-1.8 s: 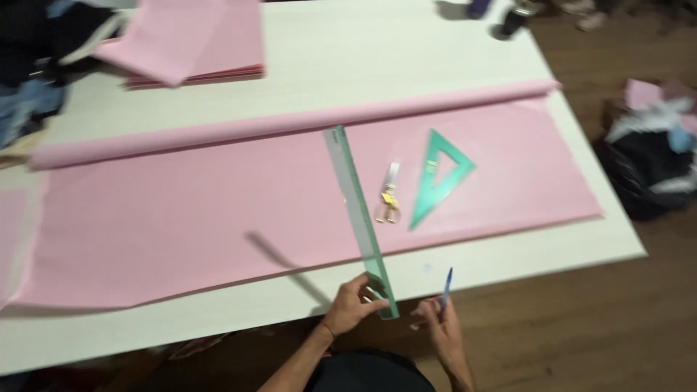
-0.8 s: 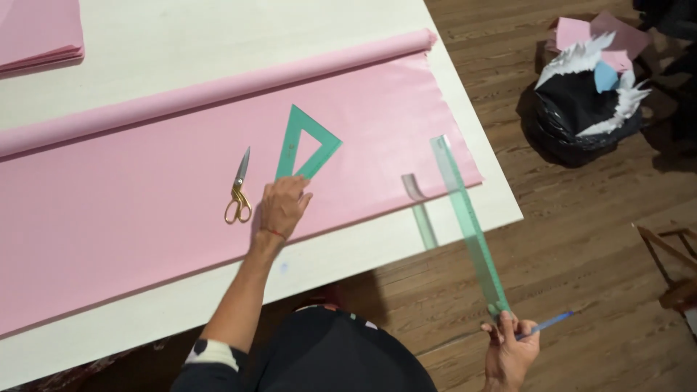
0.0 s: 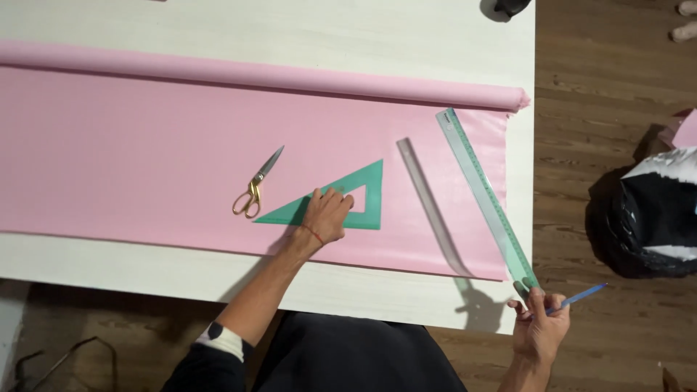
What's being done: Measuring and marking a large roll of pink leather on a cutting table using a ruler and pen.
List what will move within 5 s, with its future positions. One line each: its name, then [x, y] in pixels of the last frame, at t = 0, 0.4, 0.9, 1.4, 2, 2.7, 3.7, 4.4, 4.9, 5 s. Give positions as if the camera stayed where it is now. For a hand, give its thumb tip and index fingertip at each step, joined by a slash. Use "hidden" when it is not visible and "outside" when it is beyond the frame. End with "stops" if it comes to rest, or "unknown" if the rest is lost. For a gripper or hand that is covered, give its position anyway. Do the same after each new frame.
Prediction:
green transparent ruler: [489, 205] [491, 197] [463, 214] [465, 199] [466, 197] [465, 198] [469, 208] stops
blue pen: [575, 298] [582, 271] [516, 276] [500, 274] [581, 297] [583, 250] [499, 149] [492, 146] [494, 148] [498, 153]
green triangular set square: [338, 203] [294, 217] [264, 219] stops
left hand: [336, 221]/[347, 206] [299, 243]/[304, 221] [373, 226]/[366, 200] [468, 228]/[459, 172] [470, 228]/[463, 172] [468, 224]/[462, 171] [474, 230]/[465, 177] stops
right hand: [539, 290]/[550, 304] [546, 273]/[557, 284] [481, 300]/[496, 283] [473, 287]/[492, 276] [583, 301]/[565, 308] [597, 251]/[594, 251] [489, 135]/[492, 134] [482, 132]/[490, 141] [484, 134]/[490, 143] [487, 138]/[492, 146]

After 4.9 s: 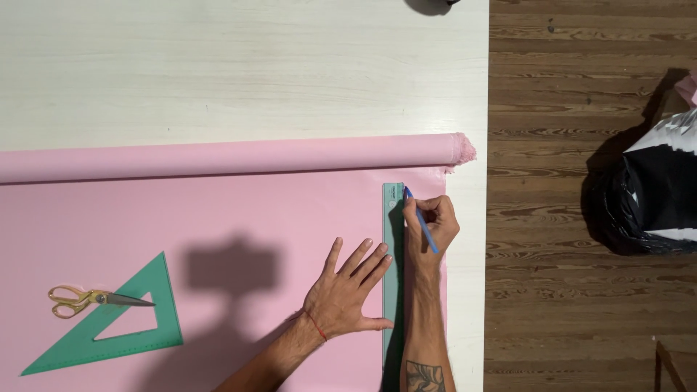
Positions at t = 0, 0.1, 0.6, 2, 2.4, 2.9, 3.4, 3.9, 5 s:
green transparent ruler: [393, 287] [392, 290] [391, 308] [391, 308] [391, 308] [389, 291] [285, 307] [220, 309] [202, 301]
blue pen: [421, 220] [431, 221] [475, 251] outside outside [368, 368] outside outside outside
green triangular set square: [122, 324] [122, 324] [122, 324] [122, 324] [103, 332] [50, 130] [82, 71] [83, 76] [83, 76]
gold-handled scissors: [97, 298] [97, 298] [97, 298] [99, 312] [81, 325] outside [61, 61] hidden hidden
left hand: [392, 330]/[386, 256] [391, 330]/[386, 256] [379, 316]/[373, 272] [107, 301]/[108, 286] [99, 326]/[94, 306] [22, 107]/[33, 88] [93, 74]/[62, 46] [217, 340]/[216, 276] [198, 352]/[194, 274]
right hand: [411, 198]/[418, 212] [418, 200]/[424, 211] [479, 230]/[459, 224] [326, 369]/[312, 365] [347, 363]/[338, 357] [365, 361]/[381, 352] outside/[281, 377] outside/[251, 363] outside

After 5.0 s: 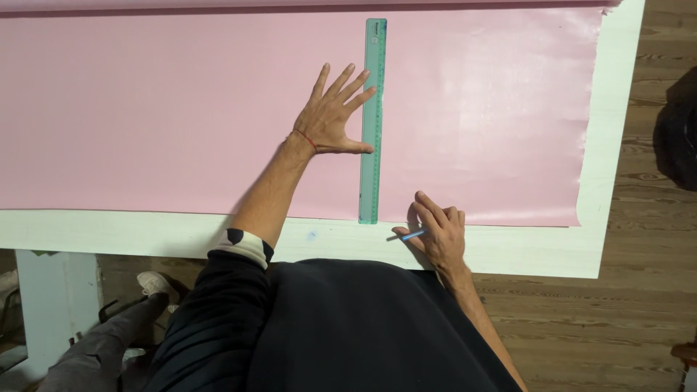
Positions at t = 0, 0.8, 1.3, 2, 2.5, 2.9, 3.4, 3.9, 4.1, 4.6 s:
green transparent ruler: [372, 121] [378, 120] [379, 108] [379, 107] [382, 115] [379, 134] [321, 138] [224, 132] [212, 123] [202, 124]
blue pen: [412, 235] [422, 55] [411, 54] [413, 57] [462, 127] [484, 161] [483, 166] [470, 175] [453, 197] [434, 219]
left hand: [374, 157]/[374, 89] [379, 156]/[380, 93] [380, 154]/[381, 94] [380, 152]/[382, 91] [384, 157]/[383, 93] [381, 163]/[380, 101] [325, 166]/[320, 98] [227, 165]/[223, 96] [215, 161]/[215, 90] [207, 162]/[207, 90]
right hand: [395, 232]/[417, 204] [410, 43]/[417, 45] [403, 35]/[411, 47] [405, 37]/[413, 50] [455, 108]/[461, 117] [485, 139]/[482, 146] [491, 149]/[478, 152] [477, 157]/[465, 160] [464, 185]/[452, 184] [446, 207]/[435, 205]

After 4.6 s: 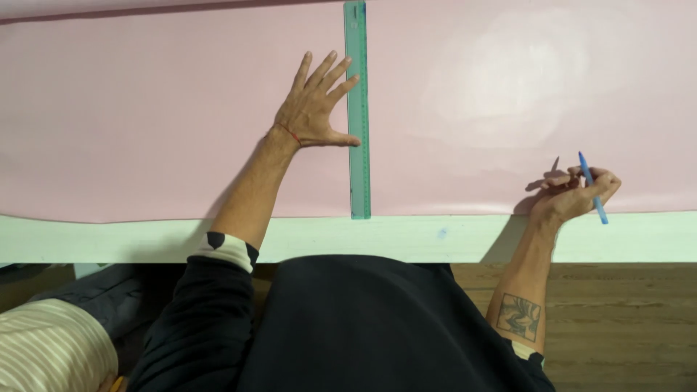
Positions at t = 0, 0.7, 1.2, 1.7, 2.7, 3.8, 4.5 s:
green transparent ruler: [358, 110] [359, 110] [356, 110] [356, 102] [359, 104] [354, 140] [341, 140]
blue pen: [592, 187] [534, 122] [389, 45] [386, 36] [389, 35] [403, 59] [427, 162]
large roll of pink leather: [196, 3] [196, 3] [196, 3] [196, 3] [196, 3] [361, 12] outside
left hand: [361, 150]/[356, 77] [360, 146]/[356, 76] [355, 142]/[355, 77] [357, 138]/[357, 76] [359, 138]/[358, 74] [352, 164]/[356, 100] [341, 169]/[338, 100]
right hand: [610, 172]/[591, 173] [532, 102]/[536, 105] [381, 27]/[390, 36] [378, 18]/[388, 31] [383, 17]/[390, 31] [416, 39]/[414, 39] [432, 141]/[424, 129]

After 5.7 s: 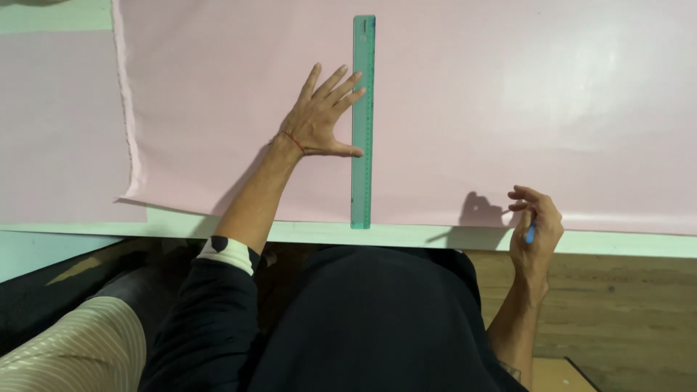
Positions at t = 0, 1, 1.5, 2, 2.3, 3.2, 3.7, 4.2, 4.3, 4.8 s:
green transparent ruler: [363, 122] [354, 121] [346, 137] [348, 138] [347, 137] [347, 146] [352, 140] [466, 187] [496, 189] [641, 177]
blue pen: [531, 229] [543, 206] [472, 109] [380, 74] [377, 73] [394, 80] [500, 186] [587, 240] [616, 259] outside
left hand: [363, 162]/[362, 90] [354, 164]/[355, 92] [344, 171]/[346, 104] [348, 168]/[346, 106] [347, 169]/[345, 108] [349, 173]/[346, 109] [356, 163]/[334, 110] [442, 237]/[440, 180] [463, 247]/[462, 189] [613, 249]/[591, 191]
right hand: [533, 202]/[517, 190] [548, 176]/[527, 163] [473, 90]/[471, 89] [370, 58]/[381, 68] [368, 55]/[379, 68] [385, 63]/[391, 71] [493, 163]/[496, 164] [594, 216]/[596, 216] [626, 234]/[628, 233] outside

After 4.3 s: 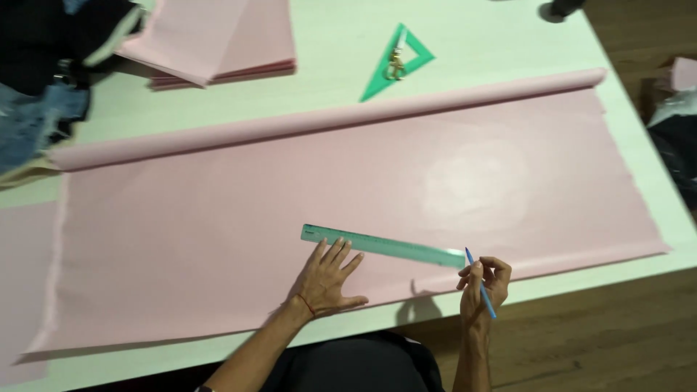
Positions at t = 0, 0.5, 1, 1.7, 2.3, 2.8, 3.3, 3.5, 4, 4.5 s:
green transparent ruler: [383, 246] [480, 216] [547, 175] [538, 161] [534, 154] stops
blue pen: [480, 283] [655, 340] [637, 267] [614, 182] [610, 173] stops
left hand: [367, 301]/[360, 251] [481, 276]/[455, 234] [541, 228]/[518, 188] [536, 202]/[514, 165] stops
right hand: [479, 262]/[483, 261] [648, 320]/[651, 317] [630, 252]/[628, 239] [600, 176]/[597, 164] [591, 168]/[592, 154] stops

